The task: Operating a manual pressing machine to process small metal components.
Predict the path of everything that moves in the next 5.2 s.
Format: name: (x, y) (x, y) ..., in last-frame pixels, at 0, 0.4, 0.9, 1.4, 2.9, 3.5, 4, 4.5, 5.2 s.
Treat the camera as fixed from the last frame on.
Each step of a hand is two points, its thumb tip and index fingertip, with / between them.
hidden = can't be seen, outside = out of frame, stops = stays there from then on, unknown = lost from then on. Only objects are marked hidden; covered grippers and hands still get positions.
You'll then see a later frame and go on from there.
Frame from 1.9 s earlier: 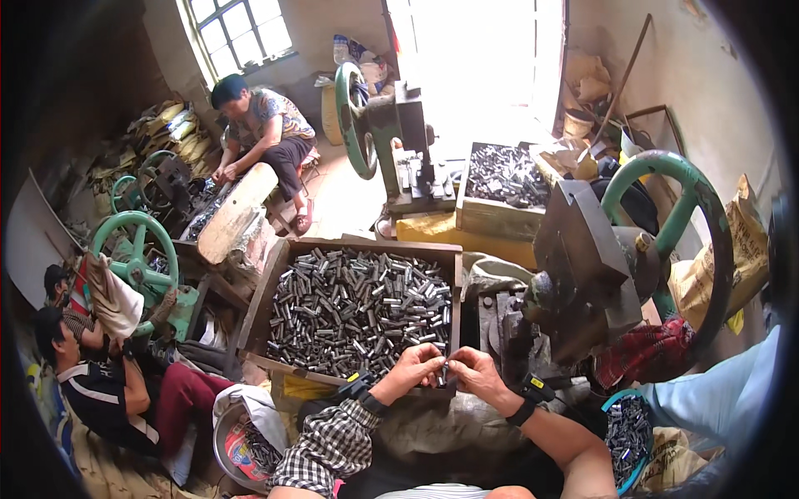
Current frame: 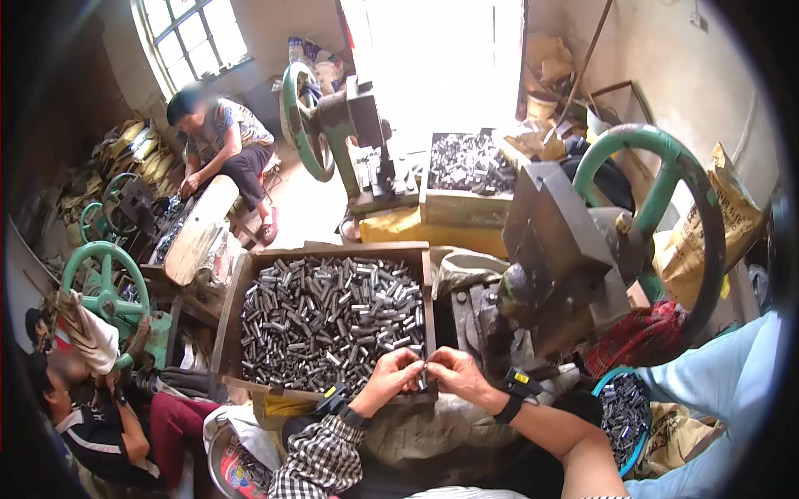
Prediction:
left hand: (424, 361)/(423, 362) (423, 360)/(424, 362) (424, 363)/(424, 364) (425, 361)/(424, 363) (426, 358)/(426, 361) (421, 361)/(420, 362) (422, 359)/(423, 360) (414, 358)/(414, 358) (414, 345)/(413, 345)
right hand: (432, 363)/(430, 364) (431, 362)/(429, 364) (431, 365)/(429, 367) (431, 364)/(429, 365) (434, 362)/(432, 362) (426, 365)/(424, 364) (426, 368)/(429, 362) (428, 367)/(435, 359) (709, 422)/(741, 379)

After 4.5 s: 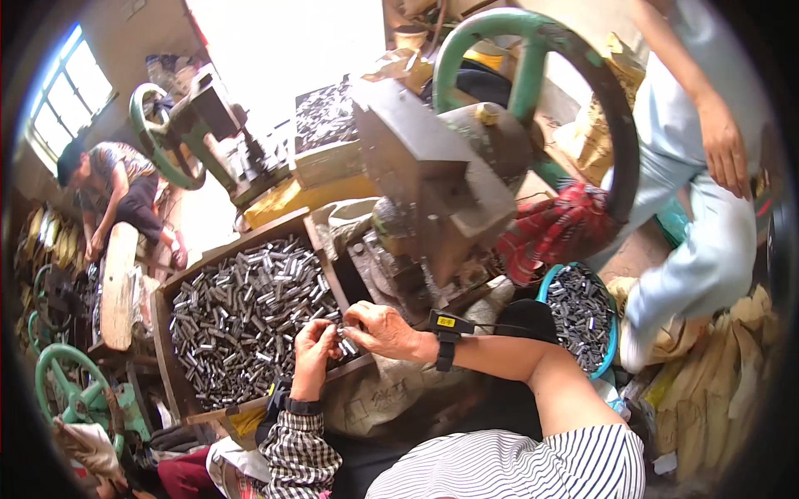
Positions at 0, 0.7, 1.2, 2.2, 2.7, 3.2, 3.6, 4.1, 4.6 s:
left hand: (333, 327)/(335, 327) (329, 314)/(329, 315) (313, 310)/(311, 311) (318, 307)/(316, 311) (310, 313)/(308, 315) (311, 312)/(309, 316) (295, 318)/(293, 322) (307, 312)/(306, 315) (308, 311)/(306, 314)
right hand: (347, 332)/(350, 321) (675, 316)/(703, 256) (699, 233)/(710, 217) (625, 269)/(629, 263) (592, 288)/(596, 286) (615, 271)/(618, 267) (652, 232)/(659, 224) (685, 205)/(691, 185) (613, 263)/(611, 261)

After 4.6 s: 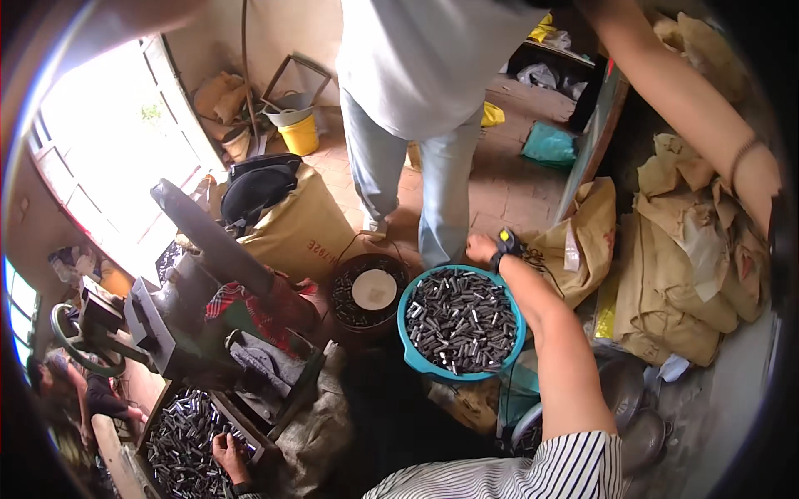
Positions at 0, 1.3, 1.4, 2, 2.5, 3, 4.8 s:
right hand: (470, 250)/(469, 249) (460, 284)/(461, 271) (460, 282)/(462, 269) (449, 272)/(450, 270) (464, 261)/(465, 258) (467, 272)/(470, 268) (431, 245)/(433, 242)

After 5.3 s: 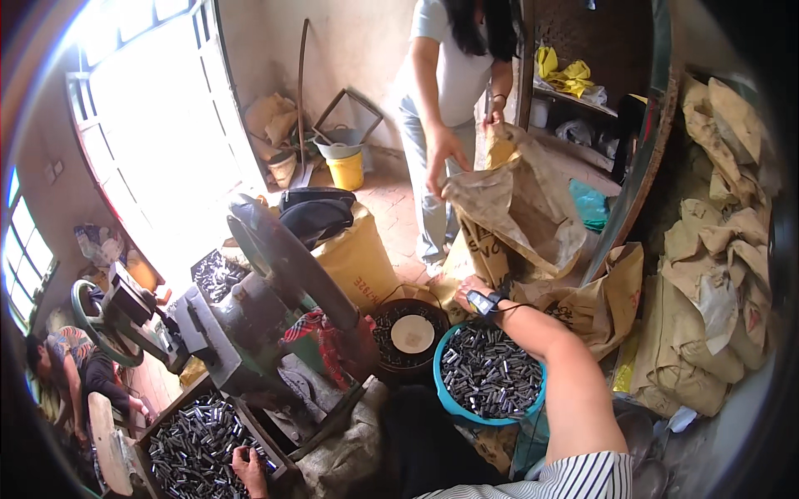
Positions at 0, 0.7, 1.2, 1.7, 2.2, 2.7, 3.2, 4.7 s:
small metal sleeve: hidden hidden hidden outside (262, 470) (268, 466) stops
left hand: (252, 446)/(250, 447) (213, 487)/(213, 483) unknown
right hand: (461, 280)/(467, 288) (426, 396)/(434, 389) (339, 472)/(341, 466) (292, 497)/(287, 485) (265, 468)/(266, 468) (271, 458)/(272, 459) stops

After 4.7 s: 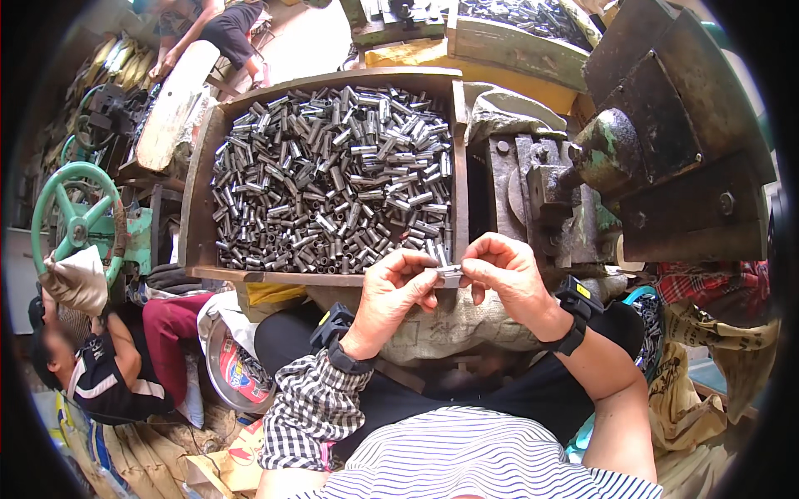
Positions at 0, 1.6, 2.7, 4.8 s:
small metal sleeve: (449, 271) (449, 269) (457, 286) hidden
left hand: (431, 274)/(435, 265) (427, 264)/(434, 262) (451, 285)/(455, 272) unknown
right hand: (467, 266)/(466, 264) (473, 258)/(472, 260) (467, 281)/(471, 284) unknown

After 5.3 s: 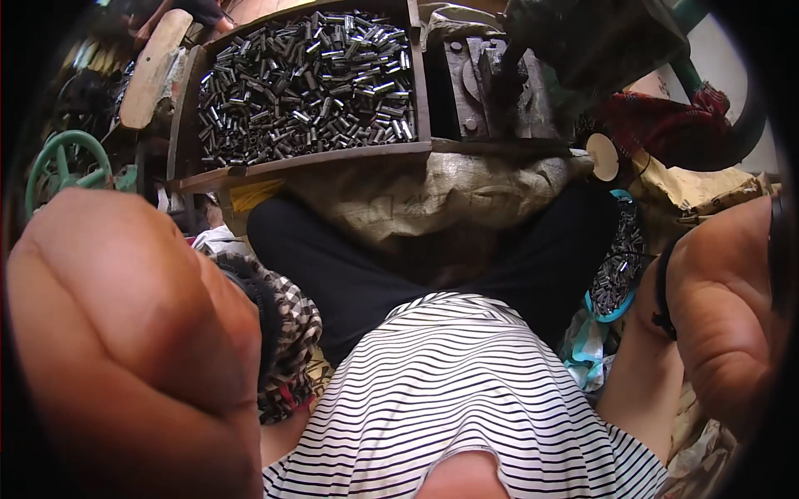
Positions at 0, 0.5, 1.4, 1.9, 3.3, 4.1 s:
left hand: outside/(148, 488) (86, 283)/(48, 121) (384, 130)/(382, 118) (387, 138)/(371, 125) (376, 102)/(383, 100) (389, 105)/(393, 110)

